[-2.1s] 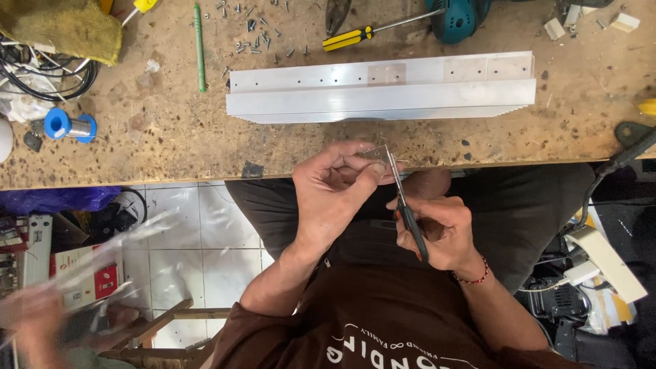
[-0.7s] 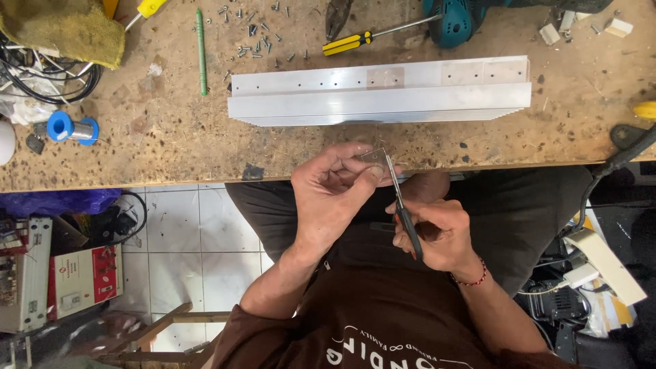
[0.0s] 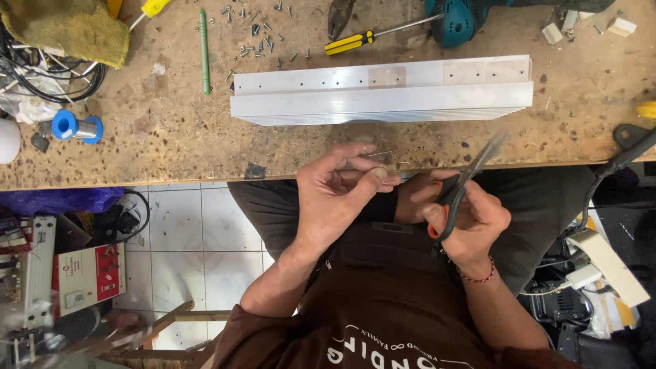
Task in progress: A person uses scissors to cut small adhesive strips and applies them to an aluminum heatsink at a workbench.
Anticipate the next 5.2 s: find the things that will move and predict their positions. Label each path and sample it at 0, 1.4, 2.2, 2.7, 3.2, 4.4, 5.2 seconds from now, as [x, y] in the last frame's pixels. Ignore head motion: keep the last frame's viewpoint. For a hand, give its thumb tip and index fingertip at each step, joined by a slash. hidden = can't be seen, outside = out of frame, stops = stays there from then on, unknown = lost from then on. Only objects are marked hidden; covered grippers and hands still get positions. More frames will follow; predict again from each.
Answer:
black and orange scissors: [457, 189] [406, 207] [445, 178] [542, 160] [581, 188] [568, 167] [569, 163]
clear thin insulator strip: [379, 164] [387, 168] [388, 184] [315, 61] [330, 80] [341, 81] [343, 79]
left hand: [382, 172]/[376, 149] [392, 176]/[387, 151] [364, 185]/[377, 173] [320, 57]/[333, 49] [335, 68]/[343, 61] [315, 89]/[336, 74] [314, 92]/[336, 62]
right hand: [420, 202]/[429, 173] [388, 225]/[390, 201] [402, 187]/[424, 161] [498, 155]/[526, 137] [590, 162]/[575, 193] [562, 141]/[566, 150] [562, 141]/[568, 146]

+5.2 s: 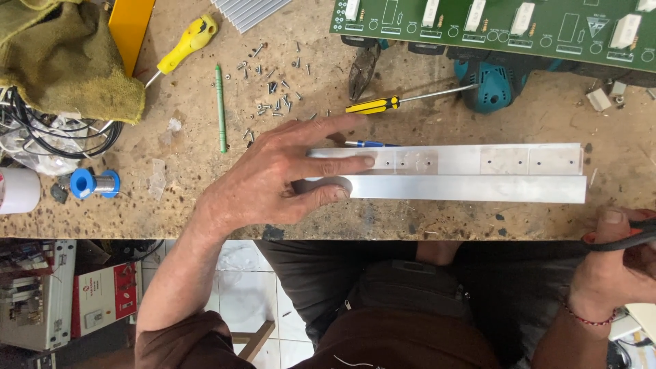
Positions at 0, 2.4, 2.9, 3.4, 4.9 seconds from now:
black and orange scissors: [623, 235] hidden hidden hidden [483, 283]
clear thin insulator strip: hidden [141, 167] [111, 166] [190, 202] [406, 264]
left hand: [345, 192]/[370, 159] [152, 172]/[141, 138] [132, 152]/[124, 138] [190, 206]/[168, 191] [396, 266]/[397, 245]

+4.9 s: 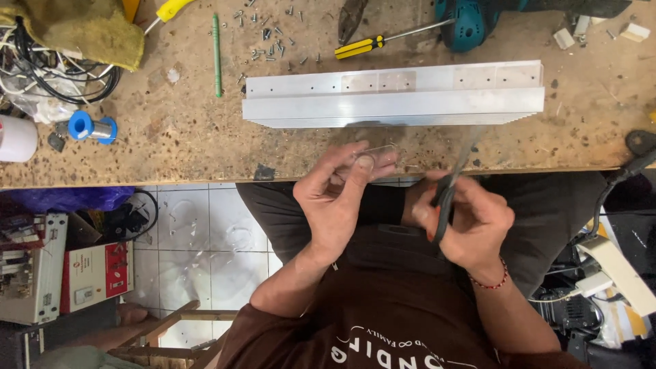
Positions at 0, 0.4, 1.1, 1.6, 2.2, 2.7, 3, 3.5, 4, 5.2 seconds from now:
black and orange scissors: [449, 190] [410, 210] [407, 203] [409, 203] [406, 203] [405, 202] [405, 201] [404, 201] [454, 171] [399, 209]
clear thin insulator strip: [377, 159] [376, 165] [375, 159] [381, 160] [377, 162] [375, 162] [374, 160] [378, 162] [404, 169] [372, 158]
left hand: [369, 161]/[370, 142] [367, 166]/[365, 148] [366, 158]/[364, 142] [370, 162]/[369, 146] [369, 163]/[368, 146] [367, 163]/[366, 146] [367, 163]/[366, 145] [370, 166]/[369, 148] [387, 176]/[391, 160] [375, 162]/[367, 142]
right hand: [414, 204]/[428, 174] [391, 235]/[391, 201] [390, 226]/[385, 196] [394, 229]/[388, 198] [390, 228]/[387, 195] [387, 225]/[387, 194] [386, 223]/[387, 195] [387, 225]/[390, 196] [412, 181]/[434, 154] [386, 234]/[380, 200]

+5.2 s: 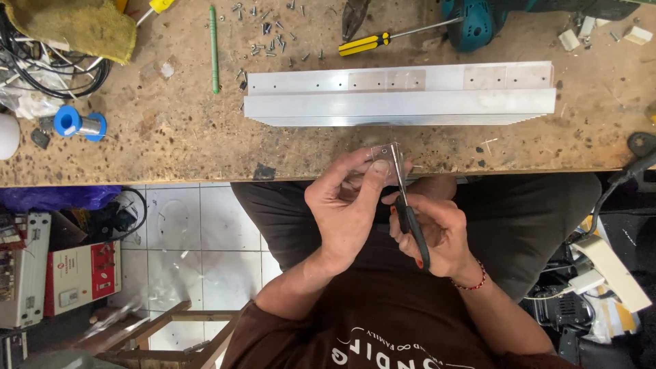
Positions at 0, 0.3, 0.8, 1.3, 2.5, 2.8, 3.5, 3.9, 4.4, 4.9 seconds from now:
black and orange scissors: [407, 210] [405, 209] [406, 209] [405, 207] [408, 206] [405, 213] [411, 218] [404, 218] [434, 207] [573, 181]
clear thin insulator strip: [382, 159] [377, 157] [377, 157] [376, 158] [389, 164] [379, 175] [363, 172] [374, 170] [360, 167] [282, 59]
left hand: [386, 163]/[378, 142] [385, 164]/[376, 142] [384, 166]/[376, 144] [382, 167]/[377, 146] [395, 173]/[390, 152] [392, 180]/[384, 159] [370, 174]/[367, 160] [375, 175]/[366, 158] [360, 163]/[365, 145] [299, 63]/[304, 52]
right hand: [394, 236]/[387, 201] [393, 238]/[387, 200] [392, 237]/[388, 200] [392, 237]/[390, 200] [388, 233]/[392, 199] [384, 237]/[389, 202] [398, 249]/[389, 213] [390, 248]/[383, 210] [406, 230]/[408, 192] [544, 192]/[553, 165]

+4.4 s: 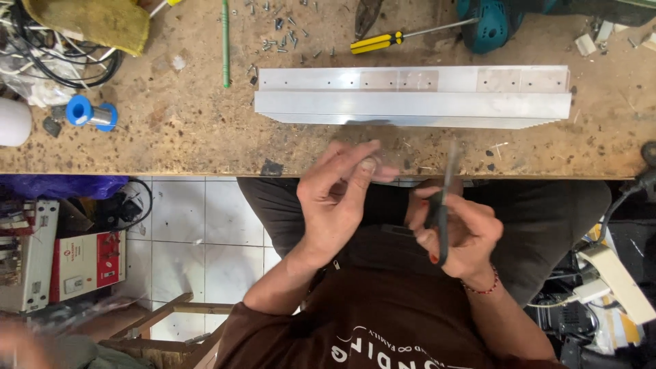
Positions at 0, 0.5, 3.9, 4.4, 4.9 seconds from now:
black and orange scissors: [443, 208] [585, 188] hidden hidden hidden
clear thin insulator strip: [373, 164] [303, 57] [341, 77] stops
left hand: [371, 161]/[377, 143] [313, 58]/[319, 47] [162, 67]/[169, 63] [161, 69]/[180, 57] [127, 69]/[126, 68]
right hand: [414, 230]/[417, 193] [554, 199]/[565, 171] unknown

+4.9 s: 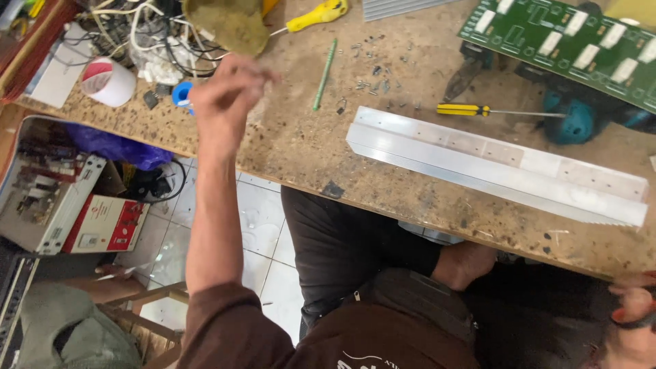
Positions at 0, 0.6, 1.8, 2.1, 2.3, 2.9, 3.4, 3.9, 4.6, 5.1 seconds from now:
black and orange scissors: hidden [624, 300] [561, 276] [556, 275] [551, 273] [547, 274] [480, 284] [472, 280] [524, 257] [541, 247]
clear strip with white smear: hidden hidden [499, 261] [492, 258] [488, 254] [485, 253] [460, 229] [457, 230] [465, 247] [480, 257]
left hand: [265, 86]/[267, 86] [241, 75]/[242, 73] [478, 242]/[503, 237] [494, 265]/[504, 232] [492, 260]/[501, 234] [489, 260]/[493, 234] [464, 235]/[463, 221] [465, 235]/[461, 221] [474, 256]/[479, 238] [476, 253]/[486, 231]

